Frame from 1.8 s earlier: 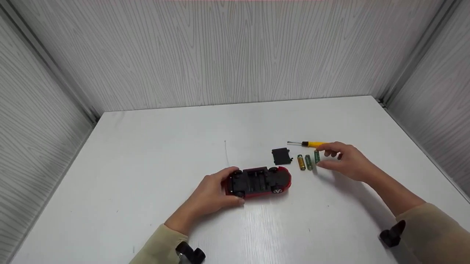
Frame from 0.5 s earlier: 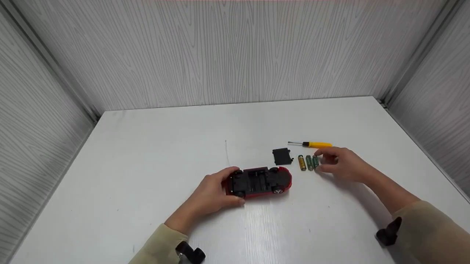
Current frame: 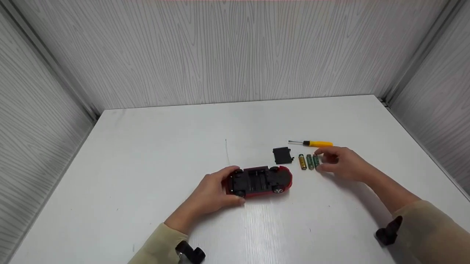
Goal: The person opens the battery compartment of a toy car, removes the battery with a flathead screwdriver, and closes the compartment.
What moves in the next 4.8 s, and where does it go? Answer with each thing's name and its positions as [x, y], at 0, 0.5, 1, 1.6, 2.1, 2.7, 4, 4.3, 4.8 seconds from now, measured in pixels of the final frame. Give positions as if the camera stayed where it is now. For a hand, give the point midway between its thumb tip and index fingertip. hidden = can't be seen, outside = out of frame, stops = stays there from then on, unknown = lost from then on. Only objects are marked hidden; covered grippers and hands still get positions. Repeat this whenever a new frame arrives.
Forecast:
black battery cover: [283, 155] [283, 155] [283, 155] [283, 155] [283, 155] [282, 156] [271, 165] [265, 173] [259, 178]
right hand: [313, 159] [313, 157] [312, 151] [290, 148] [282, 150] [281, 152] [270, 162] [264, 170] [259, 175]

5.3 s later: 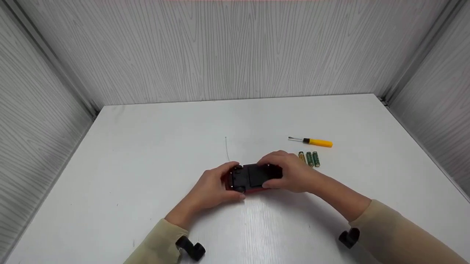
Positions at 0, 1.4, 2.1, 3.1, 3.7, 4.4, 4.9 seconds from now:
left hand: [239, 176] [239, 176] [239, 176] [239, 176] [239, 176] [239, 175] [229, 177]
right hand: [257, 173] [256, 173] [257, 171] [261, 171] [261, 169] [281, 163] [284, 169]

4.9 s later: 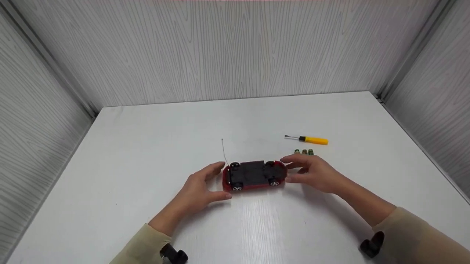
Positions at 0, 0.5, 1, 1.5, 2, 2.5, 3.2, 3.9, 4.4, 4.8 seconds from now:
red toy car: [255, 175] [255, 175] [254, 175] [254, 175] [254, 173] [257, 166] [256, 159] [256, 155] [256, 151] [254, 156]
black battery cover: [253, 173] [253, 173] [253, 173] [253, 173] [253, 171] [255, 162] hidden hidden hidden hidden
left hand: [226, 175] [226, 175] [226, 176] [226, 176] [226, 174] [226, 166] [223, 160] [224, 155] [221, 145] [222, 150]
right hand: [279, 167] [279, 169] [276, 170] [275, 170] [277, 168] [283, 160] [284, 155] [284, 150] [285, 143] [280, 148]

